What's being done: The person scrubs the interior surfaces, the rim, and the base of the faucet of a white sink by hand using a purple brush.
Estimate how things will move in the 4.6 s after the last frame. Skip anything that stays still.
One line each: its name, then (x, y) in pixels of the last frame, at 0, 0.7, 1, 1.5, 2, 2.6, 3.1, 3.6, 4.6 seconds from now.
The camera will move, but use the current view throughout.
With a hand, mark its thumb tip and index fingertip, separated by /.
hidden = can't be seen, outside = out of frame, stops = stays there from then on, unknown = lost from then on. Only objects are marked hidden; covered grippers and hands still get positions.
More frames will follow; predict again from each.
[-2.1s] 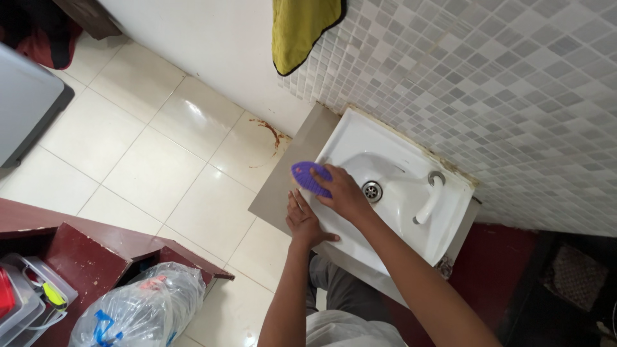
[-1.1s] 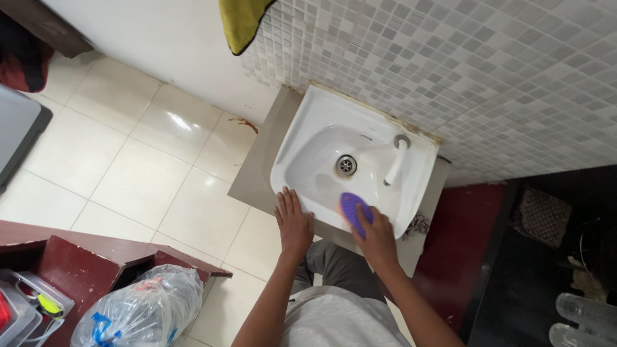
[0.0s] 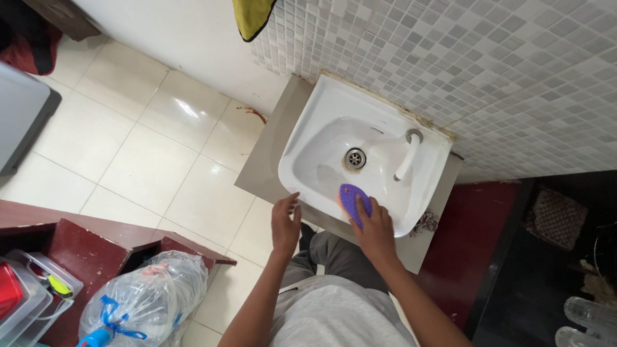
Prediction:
purple scrub brush: (355, 203) (346, 214) (372, 222) (396, 224) (417, 207) (441, 141) (430, 177) (426, 183) (443, 147)
left hand: (300, 206)/(298, 193) (307, 208)/(297, 187) (337, 214)/(328, 190) (356, 216)/(346, 192) (365, 214)/(345, 189) (382, 229)/(355, 188) (383, 227)/(355, 191) (383, 221)/(358, 187) (358, 219)/(332, 173)
right hand: (352, 222)/(358, 196) (351, 233)/(348, 208) (371, 243)/(373, 218) (391, 239)/(398, 217) (406, 223)/(419, 203) (430, 159)/(446, 136) (413, 194)/(435, 172) (409, 203)/(431, 179) (427, 168)/(449, 142)

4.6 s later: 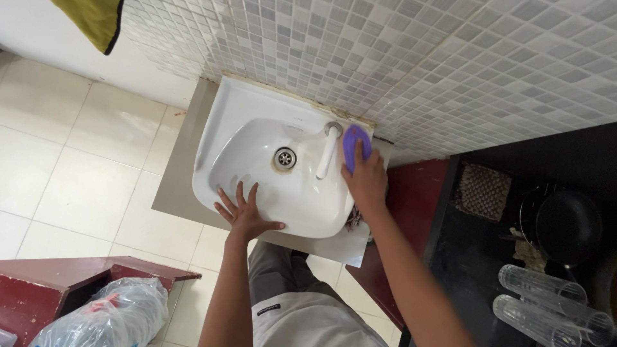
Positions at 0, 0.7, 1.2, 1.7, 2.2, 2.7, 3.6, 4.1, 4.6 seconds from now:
purple scrub brush: (356, 147) (351, 167) (342, 184) (357, 143) (354, 148) (348, 155) (324, 218) (314, 234) (369, 149)
right hand: (343, 170)/(361, 141) (337, 189)/(357, 161) (331, 206)/(346, 177) (340, 163)/(364, 136) (335, 169)/(361, 139) (328, 175)/(356, 147) (318, 242)/(327, 209) (317, 257)/(314, 226) (353, 170)/(375, 144)

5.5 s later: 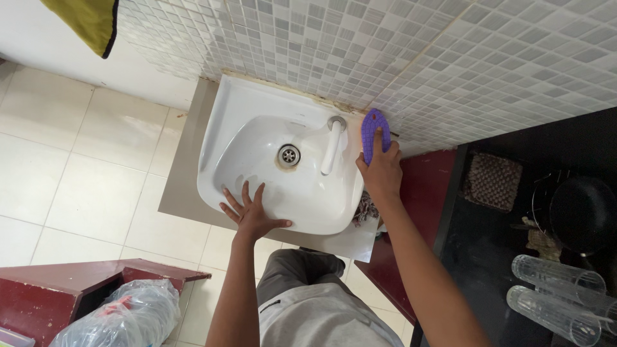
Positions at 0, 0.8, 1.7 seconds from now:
purple scrub brush: (375, 134) (354, 186) (320, 206)
right hand: (360, 157)/(381, 130) (340, 209)/(359, 180) (313, 228)/(323, 198)

